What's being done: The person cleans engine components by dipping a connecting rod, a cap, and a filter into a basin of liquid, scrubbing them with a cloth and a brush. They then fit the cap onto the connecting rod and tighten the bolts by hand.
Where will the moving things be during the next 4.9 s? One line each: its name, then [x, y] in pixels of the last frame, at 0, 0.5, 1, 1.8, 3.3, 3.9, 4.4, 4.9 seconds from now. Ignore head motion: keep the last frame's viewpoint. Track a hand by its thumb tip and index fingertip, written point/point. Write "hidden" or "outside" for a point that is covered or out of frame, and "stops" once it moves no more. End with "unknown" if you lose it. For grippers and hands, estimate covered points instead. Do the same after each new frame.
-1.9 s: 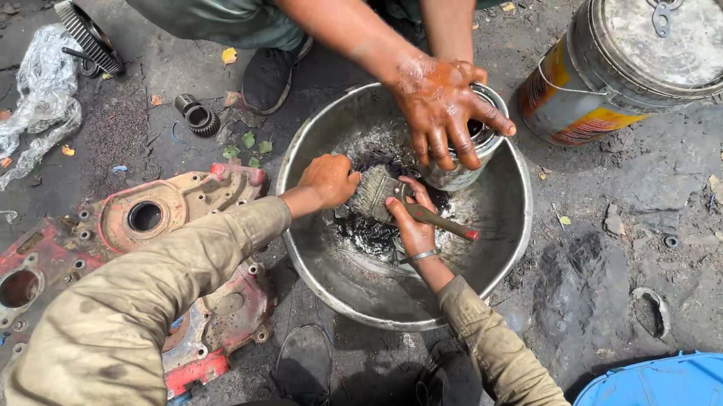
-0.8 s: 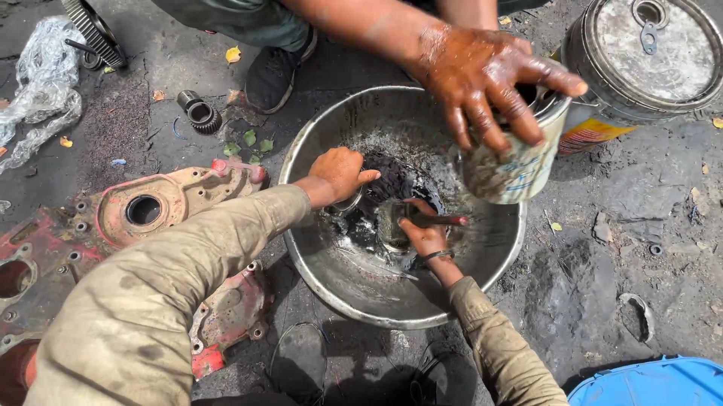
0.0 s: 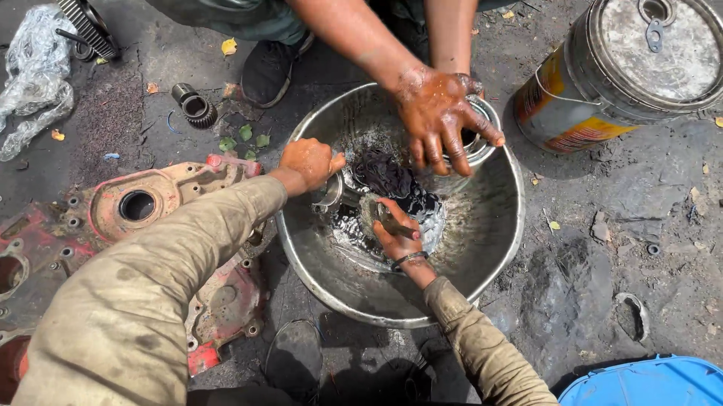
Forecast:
paintbrush with red-tipped handle: [384, 220] [412, 216] [386, 197] [371, 251] [352, 228] stops
steel connecting rod: [330, 192] [372, 169] [335, 176] [360, 174] [355, 208] [359, 235] [372, 216] [348, 214]
dark oily cloth: [384, 175] [384, 175] [384, 175] [384, 175] [357, 176] [348, 165] [371, 145] [347, 199]
left hand: [345, 156]/[321, 165] [354, 149]/[343, 179] [352, 188]/[340, 190] [355, 198]/[357, 183] [351, 208]/[343, 198] [364, 218]/[366, 223] [365, 215]/[364, 219] [351, 224]/[360, 219]
right hand: [375, 220]/[380, 197] [415, 220]/[421, 203] [375, 206]/[382, 183] [388, 263]/[371, 234] [368, 202]/[370, 163] [373, 199]/[377, 172] [405, 166]/[412, 145] [353, 251]/[363, 205]

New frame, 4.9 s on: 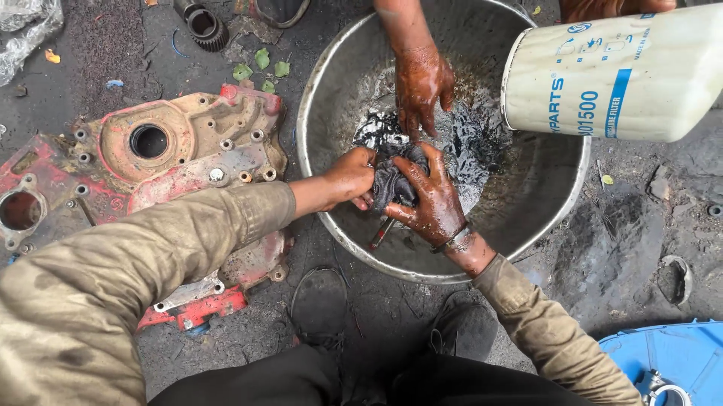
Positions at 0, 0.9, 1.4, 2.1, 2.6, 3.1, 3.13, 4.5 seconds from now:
steel connecting rod: [375, 164] [386, 144] [382, 138] [366, 134] [357, 125] [370, 120] [375, 119] [396, 182]
dark oily cloth: [395, 180] [426, 157] [438, 149] [450, 142] [394, 136] [401, 126] [400, 133] [445, 139]
left hand: [378, 176]/[389, 168] [371, 161]/[382, 126] [377, 164]/[366, 145] [386, 162]/[352, 153] [389, 103]/[373, 142] [401, 127]/[362, 160] [403, 132]/[365, 163] [396, 212]/[376, 195]
right hand: [382, 210]/[396, 157] [421, 165]/[431, 151] [485, 130]/[472, 127] [429, 156]/[453, 143] [387, 148]/[394, 134] [420, 130]/[409, 117] [417, 134]/[405, 120] [428, 134]/[449, 116]

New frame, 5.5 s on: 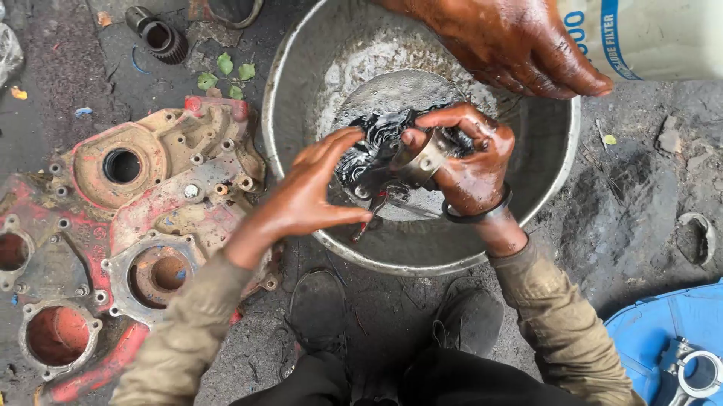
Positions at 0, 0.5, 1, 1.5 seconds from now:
steel connecting rod: [409, 167] [391, 177] [305, 170] [326, 180]
dark oily cloth: [452, 141] [424, 161] [440, 187] [427, 208]
left hand: [362, 218]/[352, 135] [388, 176]/[368, 167] [349, 175]/[348, 173] [355, 189]/[349, 184]
right hand: [409, 136]/[425, 126] [384, 161]/[404, 151] [434, 194]/[443, 162] [422, 210]/[419, 194]

